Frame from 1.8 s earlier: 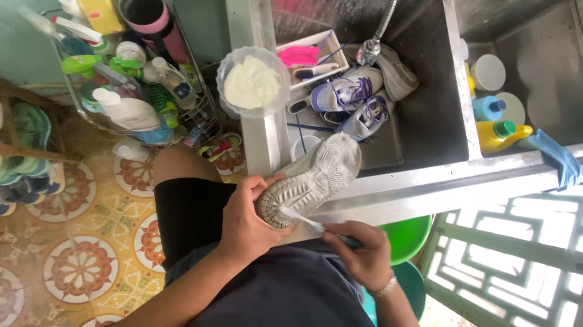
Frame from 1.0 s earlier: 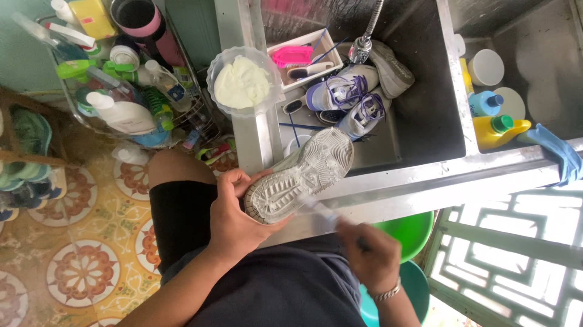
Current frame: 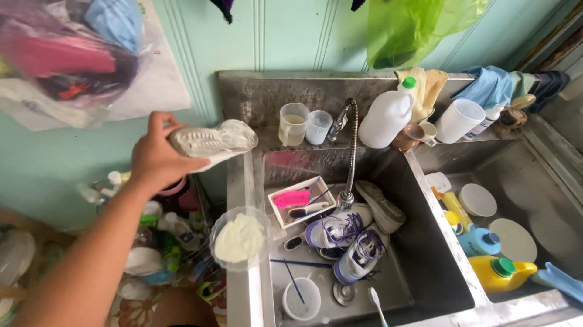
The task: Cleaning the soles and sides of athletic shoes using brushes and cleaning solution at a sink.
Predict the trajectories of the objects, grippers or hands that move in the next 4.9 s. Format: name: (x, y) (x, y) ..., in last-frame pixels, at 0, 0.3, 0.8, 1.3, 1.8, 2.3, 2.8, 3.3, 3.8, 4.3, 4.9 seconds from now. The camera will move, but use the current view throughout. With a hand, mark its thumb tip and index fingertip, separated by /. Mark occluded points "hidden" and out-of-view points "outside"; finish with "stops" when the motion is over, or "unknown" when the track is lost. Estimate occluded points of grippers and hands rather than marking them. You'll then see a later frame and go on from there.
dirty white sneaker: (213, 143) (231, 124) (228, 133) (238, 136) (236, 146) stops
toothbrush with teal handle: hidden hidden (357, 289) (358, 265) (385, 258) stops
white and purple athletic shoe: (361, 256) (361, 256) (361, 256) (361, 256) (375, 240) (349, 310) (291, 309) (286, 308) (329, 294) outside (294, 312)
pink scrub brush: (291, 198) (291, 198) (291, 198) (291, 198) (291, 198) (291, 198) (291, 198) (291, 198) (291, 198) (295, 203) (306, 202)
small white plastic cup: (302, 299) (302, 299) (302, 299) (302, 299) (302, 299) (302, 299) (304, 299) (339, 289) (372, 282) stops
left hand: (206, 160)/(168, 122) (217, 137)/(196, 98) (213, 152)/(199, 112) (216, 167)/(218, 119) (198, 216)/(174, 198) outside/(323, 326) outside/(243, 322) outside/(243, 325) outside/(302, 318) outside outside

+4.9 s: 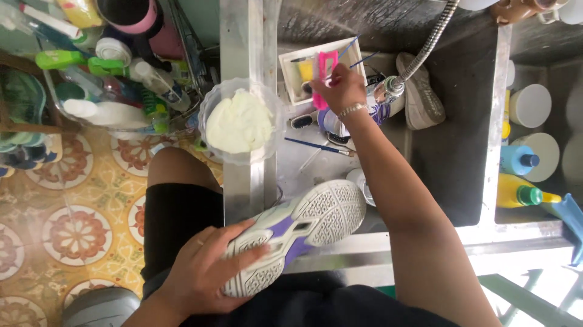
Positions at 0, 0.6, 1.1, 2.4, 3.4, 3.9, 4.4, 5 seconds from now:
white and purple athletic shoe: (293, 234) (276, 267) (268, 278) (306, 274) stops
pink scrub brush: (324, 79) (241, 140) (269, 124) (383, 251) (379, 233) (382, 244) (346, 254) (354, 259)
left hand: (255, 287)/(264, 244) (252, 302)/(247, 249) (247, 313)/(238, 253) (270, 311)/(266, 268) (266, 312)/(264, 274) stops
right hand: (312, 86)/(333, 78) (252, 155)/(234, 115) (263, 143)/(275, 113) (348, 258)/(364, 244) (350, 235)/(369, 230) (347, 252)/(364, 238) (347, 244)/(368, 237) (356, 250)/(373, 244)

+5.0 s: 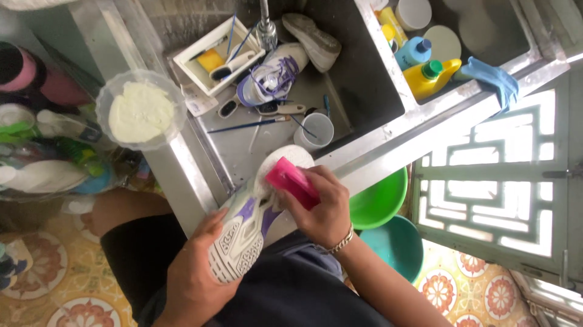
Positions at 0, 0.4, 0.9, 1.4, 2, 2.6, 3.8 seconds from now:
pink scrub brush: (292, 183) (317, 159) (297, 168) (318, 148) (318, 149) (325, 149) (319, 167)
left hand: (243, 264)/(219, 227) (245, 263)/(219, 232) (246, 264)/(224, 233) (246, 265)/(225, 233) (247, 264)/(222, 234) (244, 263)/(223, 235) (250, 251)/(214, 214)
right hand: (296, 177)/(308, 167) (301, 176)/(314, 167) (300, 167)/(314, 157) (306, 158)/(322, 157) (307, 160)/(321, 153) (310, 161)/(322, 154) (299, 185)/(306, 174)

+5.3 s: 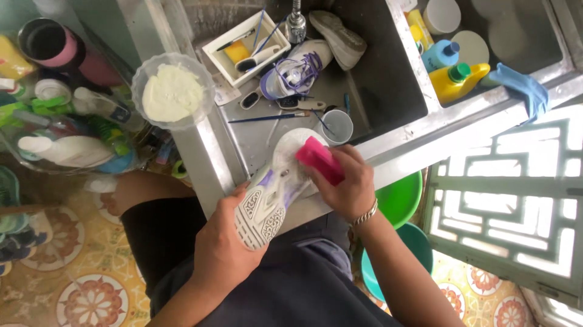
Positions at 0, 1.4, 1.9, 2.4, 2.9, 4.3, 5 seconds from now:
white and purple athletic shoe: (279, 188) (270, 187) (268, 187) (267, 187) (267, 187) (266, 186) (243, 193)
pink scrub brush: (320, 161) (276, 181) (251, 217) (246, 236) (297, 200) (273, 234) (344, 111)
left hand: (269, 234)/(242, 196) (269, 230)/(237, 189) (270, 232)/(237, 191) (263, 232)/(233, 193) (267, 224)/(231, 192) (265, 225)/(226, 187) (246, 237)/(209, 182)
right hand: (301, 184)/(305, 166) (261, 210)/(263, 190) (248, 243)/(245, 214) (249, 231)/(248, 202) (282, 222)/(287, 199) (268, 246)/(273, 221) (335, 119)/(348, 107)

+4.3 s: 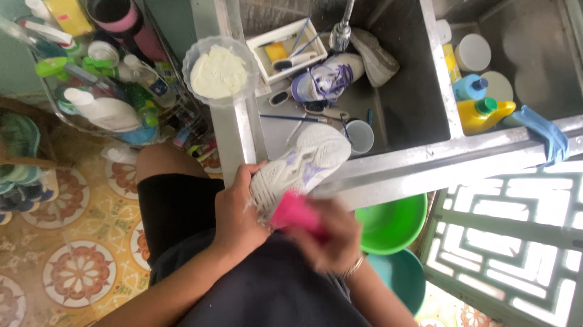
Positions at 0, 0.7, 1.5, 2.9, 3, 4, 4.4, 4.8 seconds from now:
white and purple athletic shoe: (299, 171) (283, 169) (304, 153) (314, 178) (320, 178) (308, 184) (316, 176) (317, 181)
pink scrub brush: (299, 216) (372, 121) (387, 116) (370, 158) (394, 142) (360, 164) (385, 134) (365, 151)
left hand: (291, 208)/(262, 164) (277, 211)/(256, 152) (305, 201)/(334, 118) (353, 94)/(349, 118) (354, 96)/(349, 121) (341, 92)/(341, 117) (339, 93)/(338, 116) (338, 95)/(336, 113)
right hand: (291, 227)/(301, 204) (362, 127)/(376, 118) (382, 121)/(387, 120) (351, 172)/(378, 147) (363, 166)/(391, 133) (351, 170)/(374, 144) (352, 158)/(372, 139) (348, 156)/(367, 134)

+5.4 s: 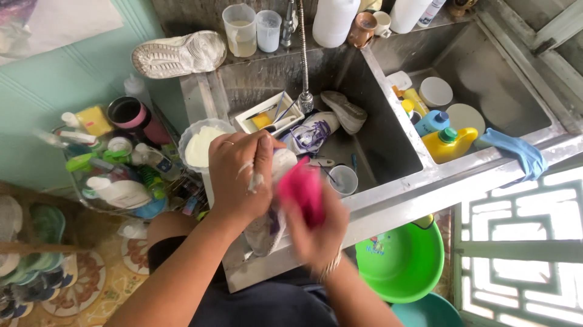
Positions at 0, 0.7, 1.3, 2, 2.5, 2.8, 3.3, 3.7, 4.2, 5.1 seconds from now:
white and purple athletic shoe: (272, 204) (268, 198) (267, 200) (262, 199) (260, 193) (254, 195) (249, 203) (229, 214) (207, 255) (195, 282)
pink scrub brush: (302, 191) (294, 196) (302, 183) (294, 188) (291, 208) (286, 209) (291, 196) (290, 216) (255, 238) (257, 232)
left hand: (267, 136)/(281, 149) (252, 134)/(270, 146) (250, 140)/(268, 150) (252, 143)/(259, 153) (255, 153)/(251, 159) (248, 158)/(248, 160) (243, 169)/(242, 168) (221, 192)/(210, 177) (229, 286)/(189, 233) (215, 307)/(156, 277)
right hand: (293, 190)/(311, 174) (272, 210)/(290, 188) (282, 202)/(296, 181) (282, 196)/(297, 179) (276, 215)/(291, 193) (273, 211)/(289, 191) (272, 211)/(288, 192) (275, 225)/(286, 216) (251, 244)/(263, 229) (251, 242)/(259, 225)

